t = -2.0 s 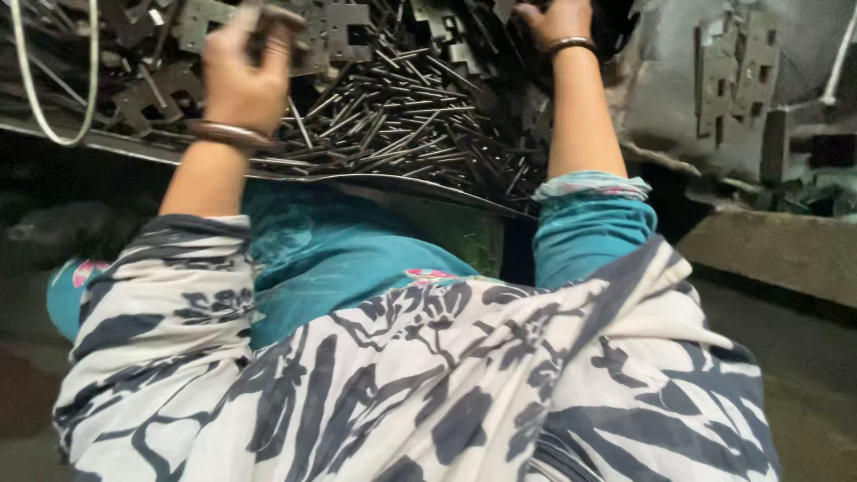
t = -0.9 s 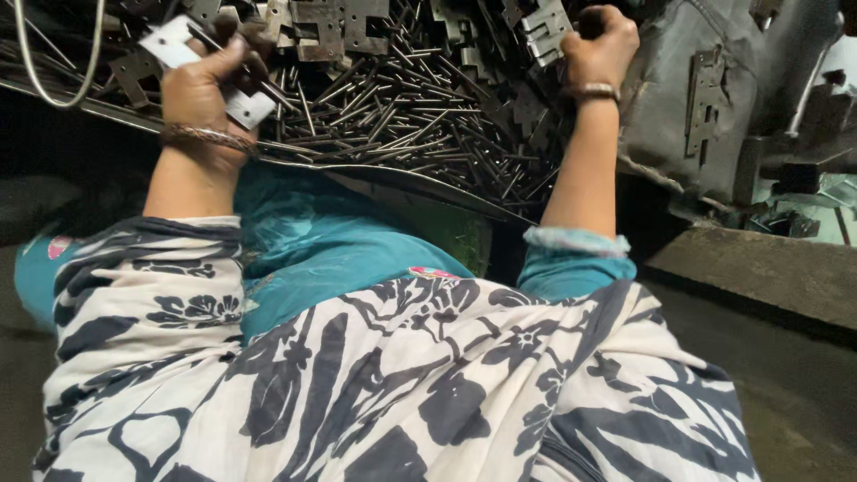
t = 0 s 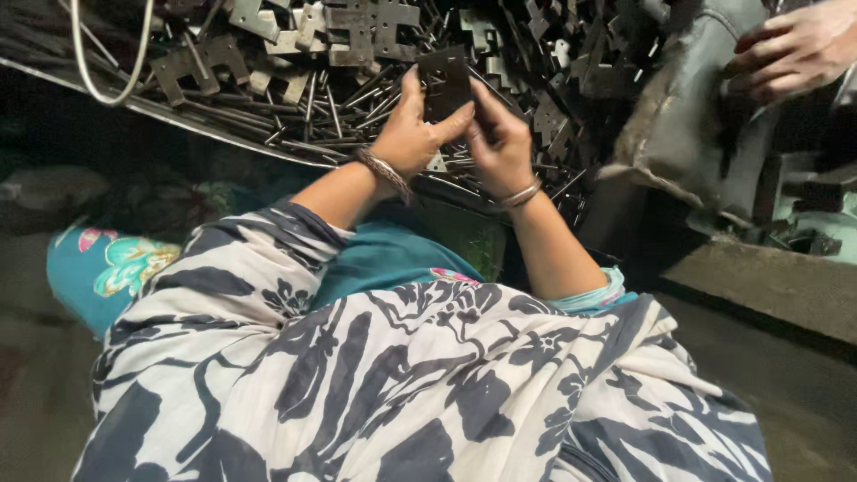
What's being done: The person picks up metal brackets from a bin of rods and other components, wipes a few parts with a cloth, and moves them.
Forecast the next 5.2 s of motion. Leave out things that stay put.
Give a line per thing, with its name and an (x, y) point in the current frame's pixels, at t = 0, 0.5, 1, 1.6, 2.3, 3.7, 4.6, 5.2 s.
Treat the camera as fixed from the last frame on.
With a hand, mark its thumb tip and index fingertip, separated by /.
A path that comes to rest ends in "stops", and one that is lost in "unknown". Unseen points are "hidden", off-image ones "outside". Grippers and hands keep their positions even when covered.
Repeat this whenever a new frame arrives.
metal hinge leaf: (439, 80) (577, 83) (709, 86) (709, 86) (709, 86) (709, 86) hidden hidden
metal hinge leaf: (453, 86) (589, 86) (719, 86) (719, 86) (719, 86) (719, 86) hidden hidden
metal hinge leaf: hidden (362, 12) (314, 56) (298, 57) (791, 80) (708, 63) stops
metal hinge leaf: hidden (425, 129) (425, 122) (553, 77) (790, 81) (714, 63) stops
metal hinge leaf: hidden hidden hidden hidden hidden (335, 89) (372, 92) (756, 76)
left hand: (448, 104)/(439, 78) (336, 55)/(354, 42) (346, 62)/(347, 58) (300, 17)/(288, 14) (403, 51)/(388, 29) (322, 114)/(319, 101) (343, 35)/(392, 45) (347, 27)/outside
right hand: (463, 125)/(467, 80) (704, 72)/(706, 64) (425, 155)/(435, 84) (553, 83)/(562, 53) (744, 66)/(769, 43) outside (399, 124)/(396, 70) (760, 86)/(773, 60)

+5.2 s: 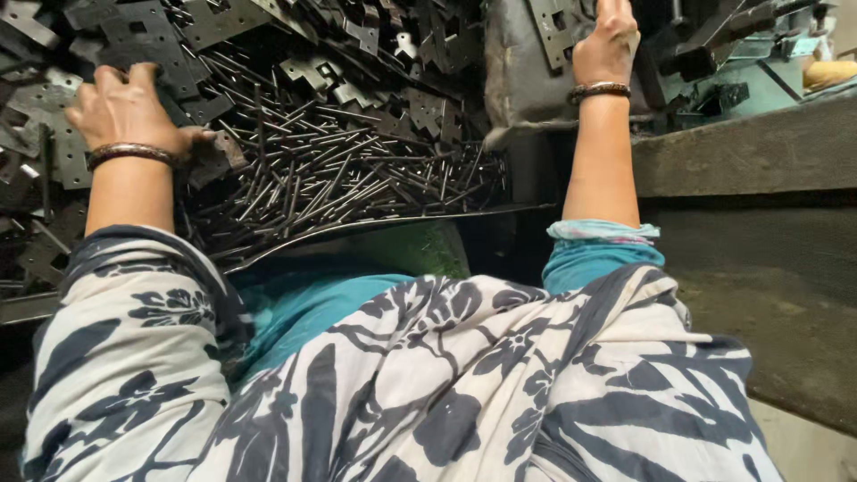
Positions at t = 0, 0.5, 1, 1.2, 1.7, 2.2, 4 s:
metal hinge leaf: (589, 16) (529, 48) stops
metal hinge leaf: (161, 80) (166, 118) (28, 167) (80, 164) (236, 156) (237, 185) (541, 30)
metal hinge leaf: hidden hidden hidden (301, 126) (303, 168) stops
metal hinge leaf: hidden hidden hidden hidden (343, 121) (272, 162) (548, 31)
left hand: (208, 136)/(143, 67) (179, 139)/(160, 135) (57, 184)/(17, 161) (125, 185)/(101, 157) (222, 170)/(229, 157) (217, 169)/(241, 149) (150, 109)/(154, 112)
right hand: (602, 18)/outside (347, 54)/(337, 7) unknown

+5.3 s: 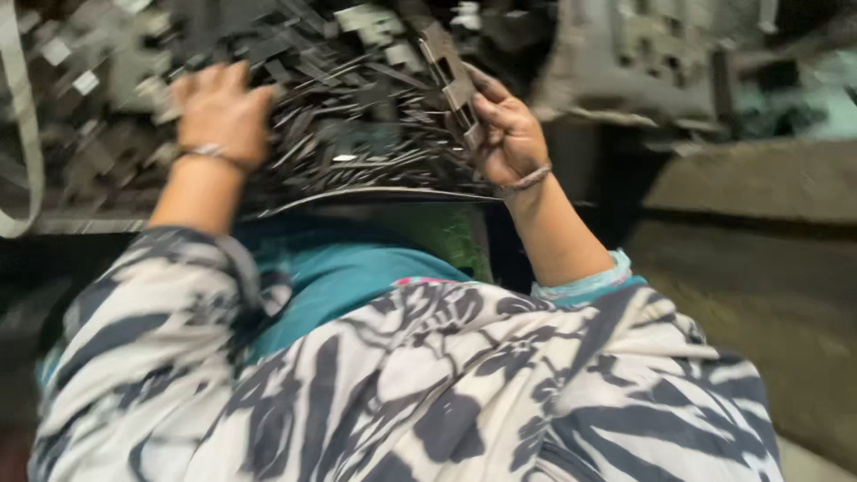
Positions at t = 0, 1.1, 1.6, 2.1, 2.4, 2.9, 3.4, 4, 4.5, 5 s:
metal hinge leaf: (453, 87) (654, 17) (621, 28) (621, 28) (621, 28) hidden hidden hidden hidden hidden
metal hinge leaf: hidden (239, 133) (141, 90) (218, 146) (181, 176) (415, 37) (480, 27) (559, 15) stops
metal hinge leaf: hidden hidden (358, 78) (231, 124) (201, 169) (421, 44) (486, 31) (566, 15) stops
metal hinge leaf: hidden hidden hidden hidden hidden hidden (195, 88) (252, 145) (209, 126) (255, 133)
metal hinge leaf: hidden hidden hidden hidden hidden hidden hidden (374, 90) (431, 71) (270, 131)
left hand: (266, 125)/(265, 98) (218, 148)/(217, 151) (193, 102)/(178, 94) (284, 112)/(294, 89) (256, 120)/(310, 114) (145, 94)/(149, 84) (185, 123)/(189, 123) (271, 170)/(240, 154) (218, 155)/(227, 134) (229, 100)/(268, 98)
right hand: (480, 96)/(464, 58) (641, 5)/outside (370, 92)/(365, 58) (330, 111)/(298, 70) (360, 171)/(297, 169) (449, 88)/(428, 49) (642, 13)/(642, 17) (371, 116)/(347, 71) (430, 49)/(423, 31) (289, 145)/(268, 104)

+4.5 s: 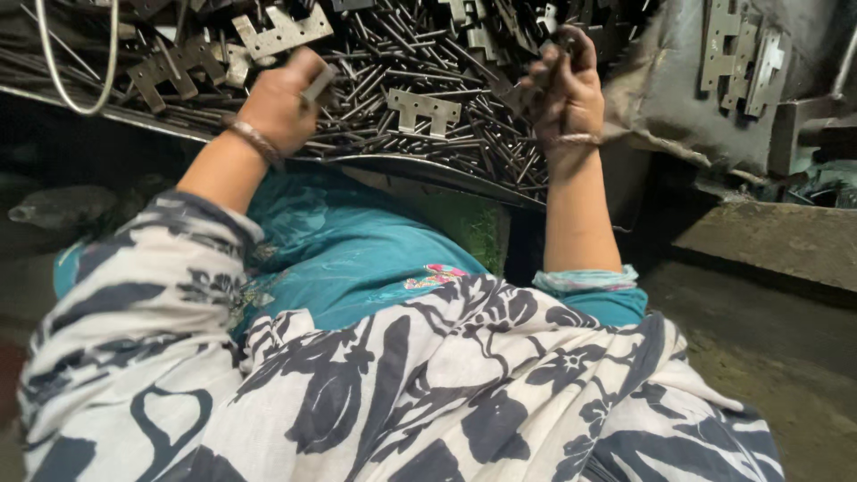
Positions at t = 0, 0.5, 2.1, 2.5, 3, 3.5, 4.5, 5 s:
metal hinge leaf: (319, 83) (365, 102) hidden (802, 64) hidden hidden hidden hidden
metal hinge leaf: (542, 78) (380, 104) hidden (809, 67) hidden hidden hidden hidden
metal hinge leaf: hidden hidden (202, 22) (360, 103) (352, 101) (360, 90) (667, 76) (790, 71)
metal hinge leaf: (424, 112) (424, 112) (424, 112) (422, 99) (497, 96) (367, 79) (687, 73) (796, 71)
left hand: (309, 109)/(323, 91) (349, 63)/(383, 69) (48, 10)/outside (337, 116)/(338, 107) (327, 119)/(335, 99) (313, 40)/(376, 42) (315, 68)/(300, 29) (270, 30)/(250, 10)
right hand: (556, 58)/(555, 38) (386, 120)/(381, 75) outside (430, 123)/(435, 92) (504, 96)/(504, 84) (398, 143)/(381, 98) unknown

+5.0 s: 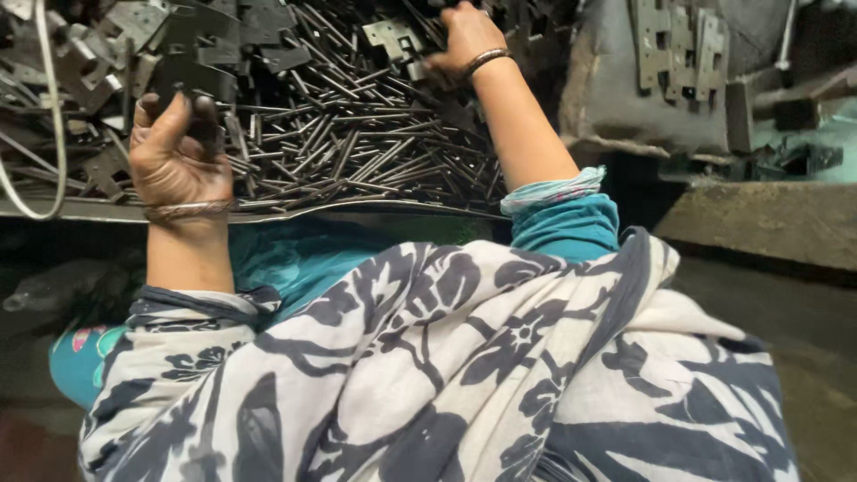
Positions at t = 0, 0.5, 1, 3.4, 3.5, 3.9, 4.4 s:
metal hinge leaf: (190, 60) (295, 94) (305, 113) hidden hidden hidden hidden
metal hinge leaf: hidden hidden (414, 139) (352, 114) stops
metal hinge leaf: hidden hidden hidden (414, 150) (414, 151) (407, 105) (405, 126)
metal hinge leaf: hidden hidden hidden hidden (246, 102) (281, 121) (172, 131)
left hand: (196, 102)/(174, 88) (281, 107)/(277, 90) (284, 124)/(284, 114) unknown
right hand: (433, 61)/(449, 21) (482, 49)/(481, 33) (423, 127)/(426, 109) (416, 165)/(405, 103) (430, 160)/(417, 118) (433, 112)/(440, 79) (423, 153)/(411, 108)

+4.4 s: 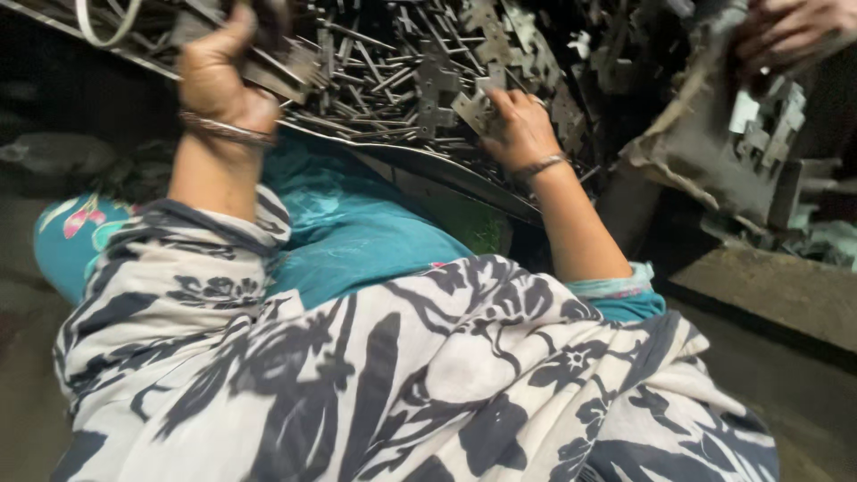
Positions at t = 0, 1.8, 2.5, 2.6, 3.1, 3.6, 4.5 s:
metal hinge leaf: (261, 56) hidden (830, 89) (830, 89) hidden hidden hidden
metal hinge leaf: hidden outside (366, 36) outside (494, 5) (628, 41) (834, 95)
metal hinge leaf: hidden hidden (550, 46) (561, 44) (507, 25) (636, 53) (840, 98)
left hand: (240, 3)/outside outside (341, 49)/(350, 33) outside outside outside (382, 34)/outside
right hand: (488, 143)/(491, 94) (682, 48)/(690, 32) (550, 69)/(555, 49) (566, 64)/(576, 33) (512, 63)/(523, 7) (787, 48)/(784, 40) (578, 47)/(586, 23)

